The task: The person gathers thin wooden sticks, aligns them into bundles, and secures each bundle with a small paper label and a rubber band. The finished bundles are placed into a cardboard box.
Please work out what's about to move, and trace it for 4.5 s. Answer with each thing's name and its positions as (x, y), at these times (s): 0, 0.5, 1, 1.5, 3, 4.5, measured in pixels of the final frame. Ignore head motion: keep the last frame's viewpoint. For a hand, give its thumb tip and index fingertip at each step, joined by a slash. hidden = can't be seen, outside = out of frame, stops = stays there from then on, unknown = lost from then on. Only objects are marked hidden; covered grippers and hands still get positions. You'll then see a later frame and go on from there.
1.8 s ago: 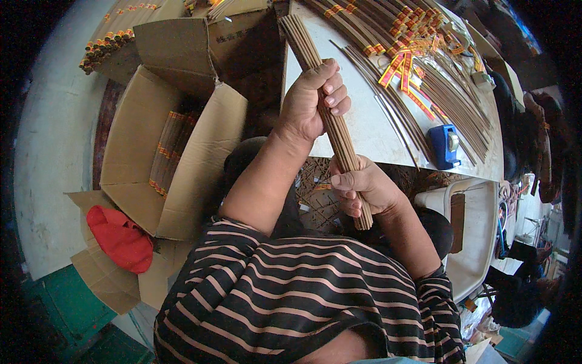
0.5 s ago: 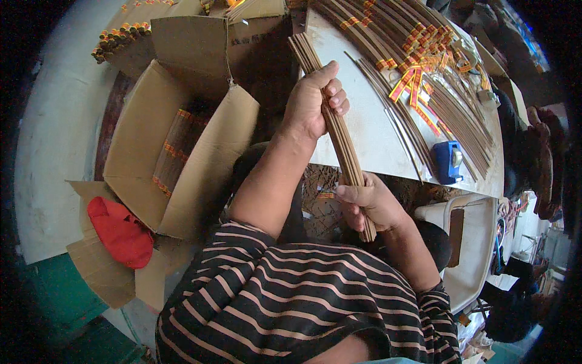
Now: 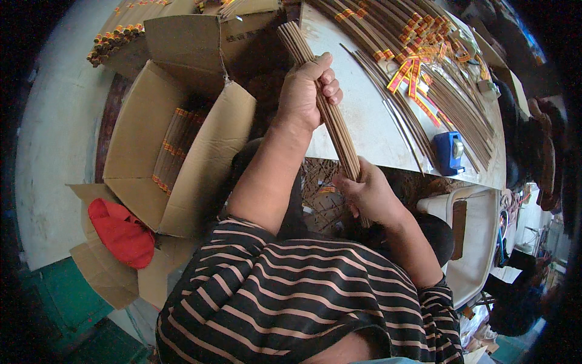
bundle of thin brown sticks: (331, 116) (335, 113) (334, 110) (322, 141) (309, 116) (316, 114)
left hand: (325, 54)/(322, 72) (341, 66)/(333, 82) (339, 65)/(329, 85) (316, 85)/(315, 107) (313, 79)/(314, 111) (318, 82)/(316, 106)
right hand: (337, 180)/(344, 178) (336, 176)/(342, 175) (340, 172)/(349, 170) (326, 212)/(333, 203) (355, 193)/(360, 184) (362, 192)/(372, 186)

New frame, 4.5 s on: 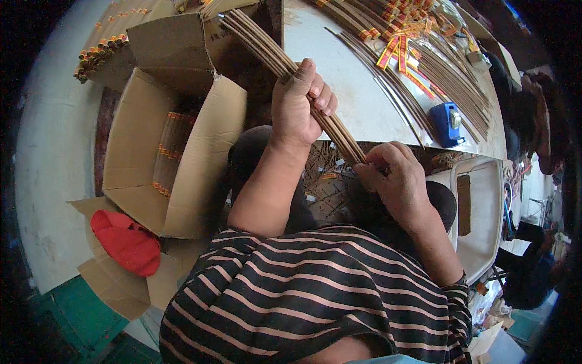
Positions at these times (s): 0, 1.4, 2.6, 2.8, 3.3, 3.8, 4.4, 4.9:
bundle of thin brown sticks: (307, 94) (313, 103) (303, 100) (310, 103) (314, 103) (314, 105) (316, 85) (372, 36)
single thin brown stick: hidden hidden (416, 136) (359, 95) (318, 80) hidden hidden hidden
left hand: (305, 62)/(306, 86) (299, 60)/(308, 80) (281, 55)/(290, 74) (298, 60)/(302, 79) (302, 61)/(314, 73) (296, 59)/(308, 75) (332, 63)/(323, 78) (385, 73)/(373, 77)
right hand: (363, 168)/(373, 161) (379, 183)/(377, 175) (444, 233)/(448, 223) (411, 194)/(411, 182) (371, 161)/(370, 148) (365, 172)/(362, 153) (325, 166)/(330, 155) (330, 91)/(341, 53)

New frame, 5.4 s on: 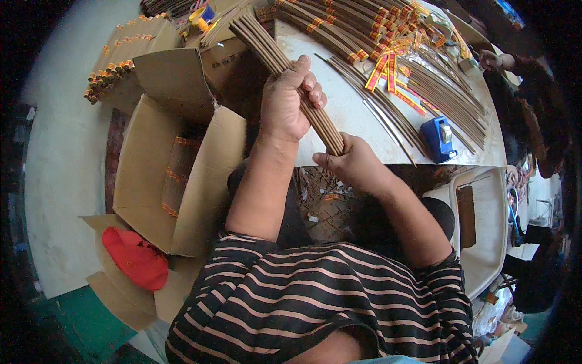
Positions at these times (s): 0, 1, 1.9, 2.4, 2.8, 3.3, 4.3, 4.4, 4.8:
bundle of thin brown sticks: (302, 96) (310, 115) (311, 110) (311, 114) (310, 112) (308, 110) (300, 115) (302, 124) (304, 126)
single thin brown stick: (387, 125) (387, 125) (387, 125) (387, 125) (387, 125) (387, 125) (387, 125) (387, 125) (382, 114)
left hand: (302, 57)/(301, 75) (309, 69)/(304, 85) (311, 72)/(304, 94) (306, 69)/(301, 92) (310, 70)/(303, 92) (309, 71)/(299, 93) (303, 84)/(303, 109) (298, 86)/(298, 111) (285, 80)/(292, 101)
right hand: (316, 159)/(332, 156) (320, 171)/(331, 176) (323, 171)/(335, 170) (320, 174)/(330, 175) (320, 172)/(330, 170) (319, 170)/(330, 170) (323, 166)/(336, 164) (322, 176)/(338, 170) (400, 136)/(404, 138)

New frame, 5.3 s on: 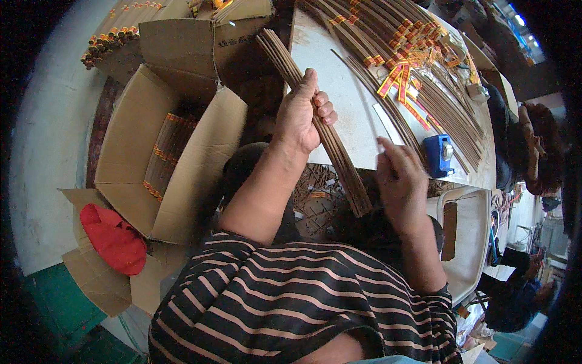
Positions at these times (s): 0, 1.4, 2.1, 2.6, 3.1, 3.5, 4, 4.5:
bundle of thin brown sticks: (319, 121) (315, 115) (310, 87) (331, 50) (313, 80) (305, 94) (296, 93) (297, 91)
left hand: (306, 70)/(313, 91) (320, 77)/(311, 95) (325, 54)/(324, 80) (383, 93)/(361, 94) (324, 52)/(323, 79) (324, 73)/(321, 90) (310, 70)/(308, 90) (306, 68)/(312, 88)
right hand: (380, 163)/(380, 142) (324, 183)/(336, 169) (322, 170)/(331, 163) (324, 124)/(326, 116) (320, 156)/(331, 156) (328, 154)/(345, 153) (334, 153)/(348, 143) (339, 153)/(346, 146)

